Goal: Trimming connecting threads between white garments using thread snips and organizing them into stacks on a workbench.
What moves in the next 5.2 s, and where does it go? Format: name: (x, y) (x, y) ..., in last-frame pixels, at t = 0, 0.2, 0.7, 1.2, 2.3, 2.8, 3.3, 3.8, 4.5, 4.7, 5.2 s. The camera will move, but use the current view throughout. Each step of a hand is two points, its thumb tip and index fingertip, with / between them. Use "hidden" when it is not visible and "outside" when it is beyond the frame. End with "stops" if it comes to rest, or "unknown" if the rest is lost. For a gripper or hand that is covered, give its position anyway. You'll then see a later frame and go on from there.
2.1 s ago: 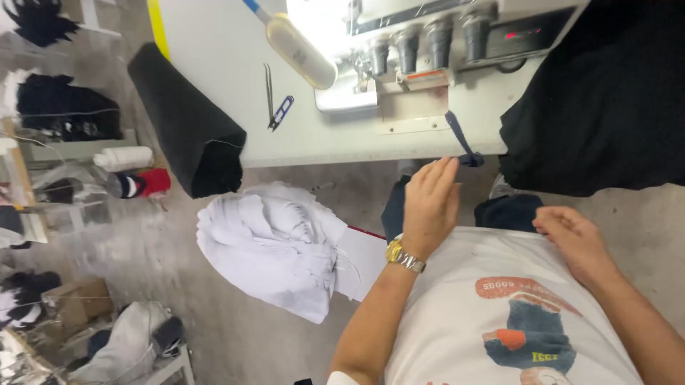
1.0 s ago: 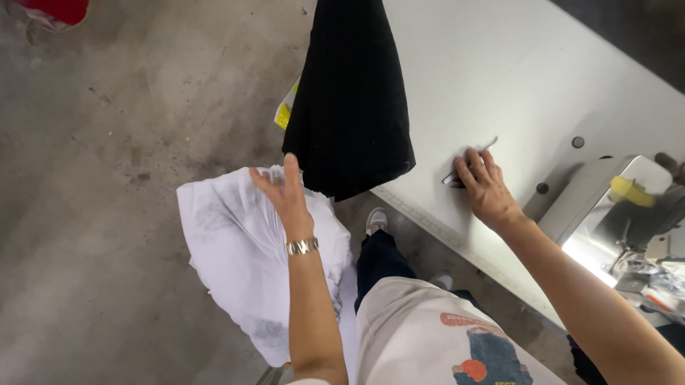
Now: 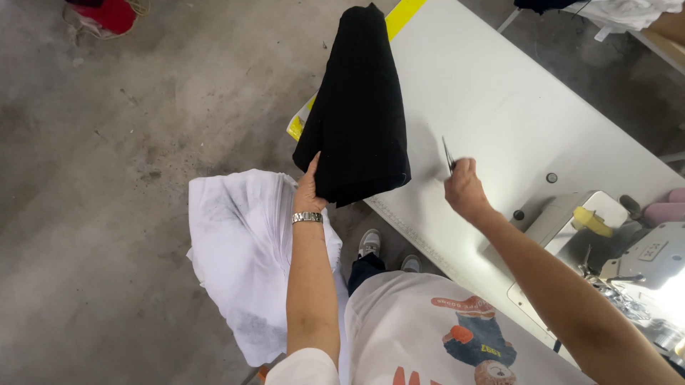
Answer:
folded black fabric: (359, 112) (359, 111) (392, 100) (397, 118) outside (331, 375) stops
metal tweezers: (448, 157) (448, 128) (410, 183) (422, 181) (394, 306) (339, 270) (343, 259) (344, 257) (309, 244) (298, 240) (271, 230)
purple thread snips: (454, 167) (451, 135) (412, 176) (417, 166) (391, 300) hidden hidden hidden hidden hidden (258, 211)
stack of white fabric panels: (255, 257) (255, 257) (255, 257) (255, 257) (255, 257) (267, 244) (268, 244) (267, 239) (256, 245) (257, 246) (257, 229)
left hand: (325, 151)/(324, 156) (327, 149)/(318, 152) (397, 160)/(373, 126) (366, 156)/(342, 141) outside (304, 358)/(270, 372) (274, 240)/(258, 239) (250, 255)/(238, 250) (174, 292)/(164, 291) (187, 286)/(176, 286) (203, 269)/(186, 264)
right hand: (454, 181)/(458, 171) (443, 148)/(446, 136) (408, 153)/(408, 160) (420, 132)/(412, 152) (375, 290)/(373, 286) (315, 238)/(335, 241) (312, 229)/(337, 230) (318, 231)/(341, 234) (289, 242)/(282, 205) (291, 243)/(281, 206) (264, 214)/(268, 218)

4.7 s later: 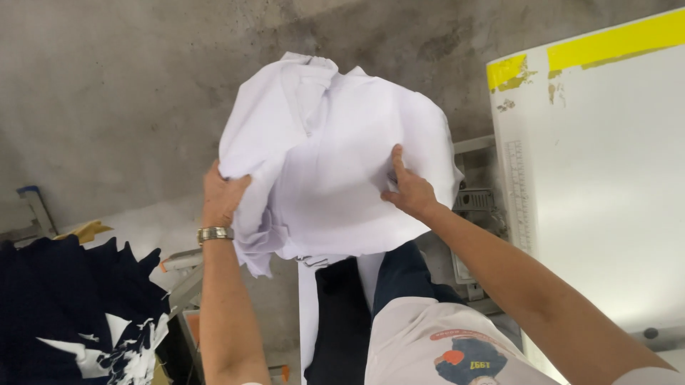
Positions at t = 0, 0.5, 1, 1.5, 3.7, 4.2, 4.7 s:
metal tweezers: (417, 203) (403, 178) (376, 189) (363, 194) hidden hidden hidden
purple thread snips: hidden (403, 147) (356, 142) hidden hidden hidden hidden
stack of white fabric panels: (326, 160) (338, 147) (323, 158) (312, 168) outside (681, 140) (655, 127)
left hand: (250, 176)/(236, 165) (279, 170)/(260, 149) (331, 181)/(328, 137) (332, 195)/(315, 169) outside (551, 207)/(581, 169) (656, 222)/outside
right hand: (382, 197)/(396, 148) (377, 148)/(377, 155) (329, 141)/(347, 149) (329, 154)/(339, 149) outside outside outside

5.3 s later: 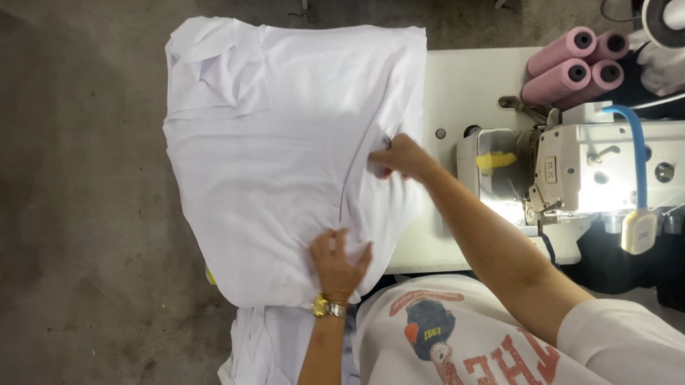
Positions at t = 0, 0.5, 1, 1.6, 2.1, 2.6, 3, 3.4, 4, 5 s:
metal tweezers: (384, 144) (436, 116) (411, 142) (384, 170) (384, 170) hidden hidden hidden hidden hidden
stack of white fabric panels: (294, 155) (302, 157) (308, 159) (308, 153) (311, 148) (289, 152) (288, 147) (299, 153) (304, 152) (315, 146)
left hand: (371, 244)/(346, 228) (371, 259)/(373, 258) (298, 124)/(291, 101) (234, 83)/(226, 74) (164, 66)/(118, 43) (346, 48)/(349, 49) (395, 67)/(394, 66) (304, 127)/(297, 117) (325, 161)/(317, 159) (384, 211)/(386, 223)
right hand: (377, 153)/(388, 160) (422, 130)/(425, 127) (384, 180)/(381, 150) (390, 180)/(384, 150) (390, 180)/(384, 151) (381, 175)/(380, 148) (380, 178)/(382, 149) (380, 176)/(380, 156) (387, 179)/(386, 167) (399, 176)/(402, 169)

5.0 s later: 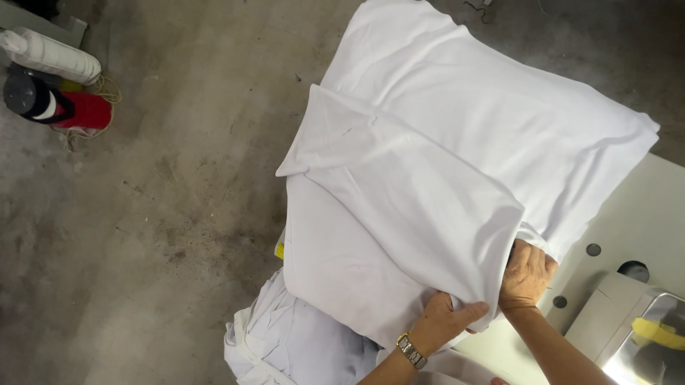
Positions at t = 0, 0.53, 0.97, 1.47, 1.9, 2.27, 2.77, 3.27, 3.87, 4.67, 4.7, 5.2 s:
metal tweezers: hidden hidden hidden hidden hidden (335, 367) outside outside outside outside stops
purple thread snips: hidden hidden hidden hidden hidden hidden (311, 371) outside outside outside outside outside
stack of white fabric panels: (439, 182) (437, 172) (398, 215) (381, 270) stops
bundle of white fabric pieces: (289, 342) (289, 342) (289, 342) (289, 342) (289, 342) (289, 342) (289, 342) (289, 342) (297, 334) (301, 380) (300, 381) (310, 375)
long white fabric strip: hidden hidden hidden (275, 376) (278, 369) (313, 372) outside outside outside outside outside outside
white fabric tie with label: (244, 342) (244, 342) (244, 342) (244, 342) (244, 342) (244, 342) (244, 342) (244, 342) (282, 344) outside outside outside
left hand: (487, 306)/(479, 316) (622, 196)/(567, 172) (512, 255)/(500, 225) outside (307, 384)/(301, 383) outside/(359, 383) outside outside (320, 384)/(324, 377) outside outside outside
right hand: (507, 258)/(515, 252) (510, 260)/(511, 239) (507, 254)/(507, 229) (514, 205)/(523, 209) unknown

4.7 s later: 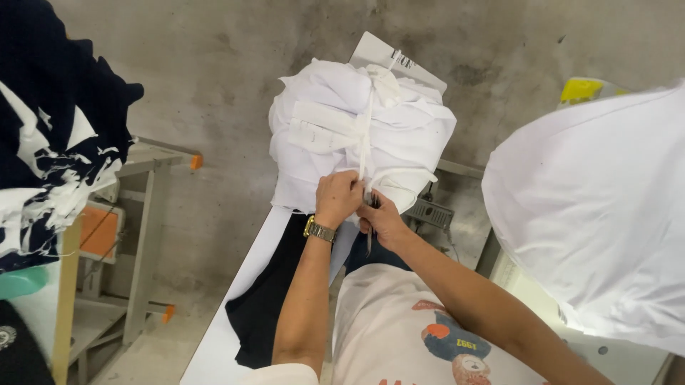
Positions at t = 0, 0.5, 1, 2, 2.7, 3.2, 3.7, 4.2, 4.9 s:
metal tweezers: (369, 225) (365, 224) (373, 215) hidden hidden hidden (465, 236) (389, 239) (374, 241)
purple thread snips: (371, 200) (370, 200) (378, 218) hidden hidden hidden (463, 230) (390, 227) (365, 222)
bundle of white fabric pieces: (360, 134) (361, 144) (361, 144) (361, 144) (361, 144) (362, 144) (361, 150) (353, 145) (353, 145)
long white fabric strip: (391, 173) (391, 176) (401, 190) (505, 179) (497, 211) (492, 233) (462, 204) (430, 210) (411, 207)
white fabric tie with label: (360, 130) (355, 140) (355, 140) (355, 140) (355, 140) (356, 141) (349, 136) (350, 149) (350, 149)
left hand: (360, 184)/(355, 194) (329, 188)/(334, 177) (389, 71)/(389, 72) (596, 340)/(630, 322) (360, 195)/(351, 187) (351, 202)/(345, 200) (341, 195)/(340, 193) (352, 214)/(368, 218) (362, 218)/(367, 220)
right hand: (351, 208)/(355, 205) (350, 193)/(351, 207) (365, 220)/(362, 222) (517, 164)/(502, 162) unknown

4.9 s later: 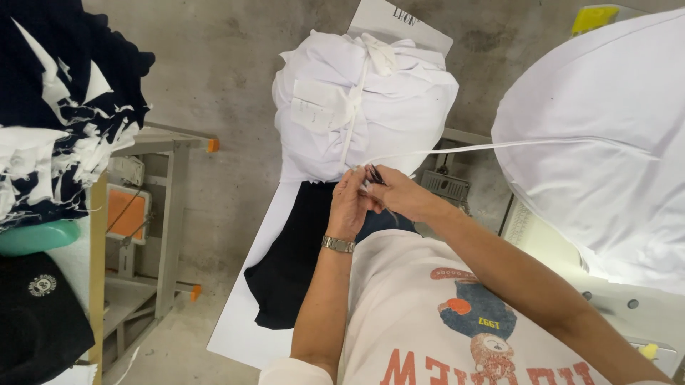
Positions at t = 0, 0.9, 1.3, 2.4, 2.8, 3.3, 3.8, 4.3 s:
metal tweezers: (383, 195) hidden hidden hidden (353, 93) (404, 67) (537, 118) (583, 102)
purple thread snips: (372, 176) (342, 167) (332, 167) (327, 174) (332, 186) (315, 202) (316, 191) (318, 169)
long white fabric strip: (417, 153) (374, 191) (366, 190) (355, 187) (357, 194) (355, 190) (356, 185) (366, 179)
white fabric tie with label: (353, 102) (352, 96) (349, 93) (353, 90) (350, 79) (376, 77) (469, 127) (520, 109)
left hand: (368, 169)/(373, 171) (349, 162)/(344, 157) (347, 166)/(345, 165) (351, 170)/(347, 169) (346, 187)/(344, 185) (329, 197)/(324, 191) (349, 160)/(353, 165) (346, 156)/(354, 148)
right hand: (369, 187)/(365, 190) (359, 149)/(359, 159) (351, 161)/(359, 173) (339, 156)/(352, 171) (342, 102)/(358, 94) (394, 81)/(397, 82) (484, 153)/(485, 145) (550, 110)/(537, 98)

